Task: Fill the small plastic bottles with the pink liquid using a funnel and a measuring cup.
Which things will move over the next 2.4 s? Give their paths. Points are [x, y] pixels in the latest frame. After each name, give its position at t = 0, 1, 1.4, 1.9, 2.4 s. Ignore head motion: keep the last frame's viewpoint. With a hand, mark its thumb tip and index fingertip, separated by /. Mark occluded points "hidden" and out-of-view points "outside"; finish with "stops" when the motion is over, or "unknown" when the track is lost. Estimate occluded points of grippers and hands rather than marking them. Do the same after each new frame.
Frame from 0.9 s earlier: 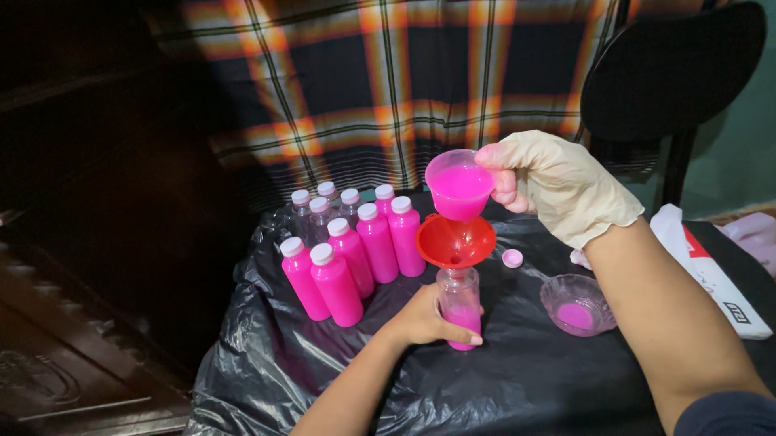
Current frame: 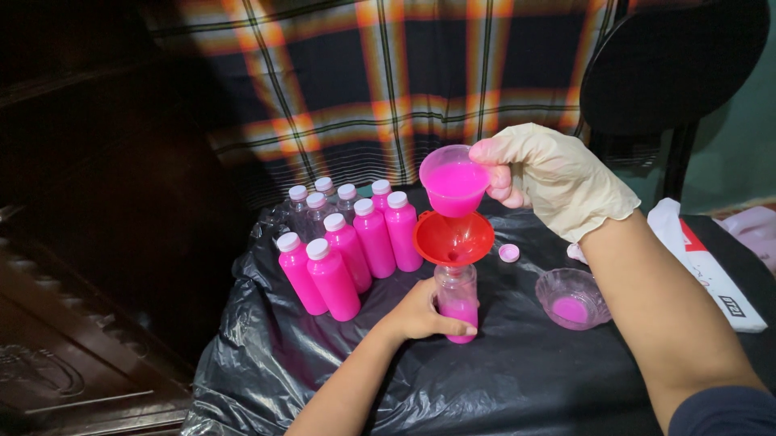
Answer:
right hand: [474, 149]/[481, 167] [475, 145]/[489, 168] [474, 144]/[493, 172] [473, 147]/[494, 173] [470, 155]/[491, 182]

